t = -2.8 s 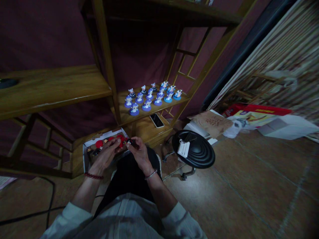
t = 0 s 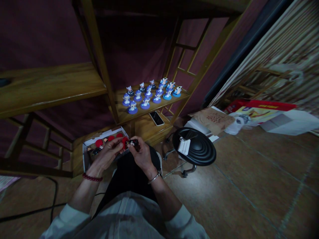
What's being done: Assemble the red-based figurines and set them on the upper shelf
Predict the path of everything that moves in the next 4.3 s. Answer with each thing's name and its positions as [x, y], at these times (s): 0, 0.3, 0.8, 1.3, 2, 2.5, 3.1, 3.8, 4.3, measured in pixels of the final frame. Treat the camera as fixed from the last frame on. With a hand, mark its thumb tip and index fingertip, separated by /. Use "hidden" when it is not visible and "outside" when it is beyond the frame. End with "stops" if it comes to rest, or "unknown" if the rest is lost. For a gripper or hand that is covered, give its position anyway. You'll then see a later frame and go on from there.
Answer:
right hand: [129, 145]/[130, 141] [129, 146]/[129, 142] [129, 146]/[128, 142] [129, 146]/[128, 142] [129, 146]/[129, 141] [129, 146]/[129, 141] [129, 146]/[129, 142] [125, 146]/[123, 143] [124, 145]/[123, 142]

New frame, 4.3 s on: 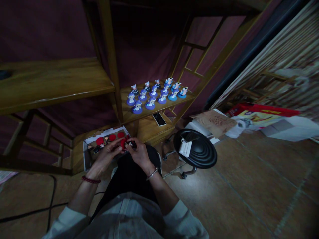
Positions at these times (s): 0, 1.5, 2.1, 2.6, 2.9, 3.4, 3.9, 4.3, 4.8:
left hand: [123, 148]/[124, 139] [125, 150]/[125, 140] [125, 150]/[126, 140] [126, 149]/[128, 147] [125, 148]/[127, 149] [125, 150]/[125, 141] [126, 151]/[126, 140] stops

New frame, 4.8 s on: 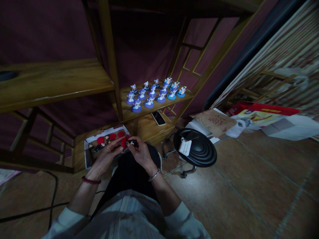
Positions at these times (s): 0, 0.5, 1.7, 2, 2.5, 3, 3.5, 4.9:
left hand: [125, 148]/[124, 137] [123, 147]/[123, 138] [124, 148]/[125, 141] [124, 149]/[125, 141] [125, 150]/[126, 140] [126, 151]/[126, 140] [126, 151]/[127, 142] [125, 149]/[127, 143]

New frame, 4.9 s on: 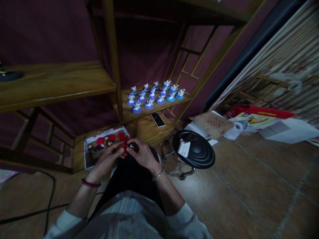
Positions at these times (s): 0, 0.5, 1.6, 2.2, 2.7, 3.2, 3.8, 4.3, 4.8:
black-haired doll figurine: [132, 146] [131, 147] [131, 148] [131, 147] [131, 144] [128, 138] [126, 138] stops
right hand: [128, 149]/[127, 144] [128, 149]/[126, 146] [129, 151]/[126, 147] [128, 150]/[125, 147] [130, 147]/[127, 141] [130, 143]/[128, 133] [127, 142]/[127, 132] [123, 144]/[124, 134] [123, 144]/[123, 134]

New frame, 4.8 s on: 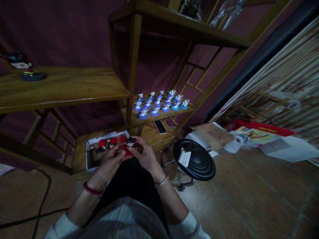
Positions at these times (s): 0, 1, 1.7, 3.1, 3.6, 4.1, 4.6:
black-haired doll figurine: [131, 143] [118, 134] [103, 120] [68, 69] [57, 65] [51, 61] [47, 60]
round red base: [128, 151] [120, 143] [106, 132] [76, 86] [68, 79] [61, 73] [58, 72]
left hand: [127, 150]/[127, 143] [117, 145]/[121, 134] [103, 136]/[106, 120] [66, 91]/[70, 83] [61, 89]/[65, 86] [60, 86]/[62, 86] [53, 84]/[62, 82]
right hand: [129, 148]/[129, 138] [119, 148]/[122, 129] [104, 139]/[107, 111] [73, 92]/[74, 67] [68, 85]/[62, 58] [57, 74]/[51, 45] [58, 75]/[53, 49]

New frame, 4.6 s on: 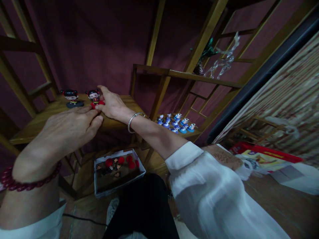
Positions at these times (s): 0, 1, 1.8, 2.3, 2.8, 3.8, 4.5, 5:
left hand: [100, 116]/[99, 112] [100, 116]/[98, 112] [100, 116]/[97, 112] [98, 116]/[97, 111] [99, 117]/[97, 111] [105, 119]/[105, 118] [111, 139]/[117, 136] [113, 154]/[121, 151]
right hand: [95, 105]/[96, 86] [95, 105]/[95, 93] [95, 105]/[96, 96] [95, 105]/[97, 97] [96, 105]/[98, 97] [108, 107]/[103, 99] [116, 123]/[106, 120] [121, 145]/[107, 142]

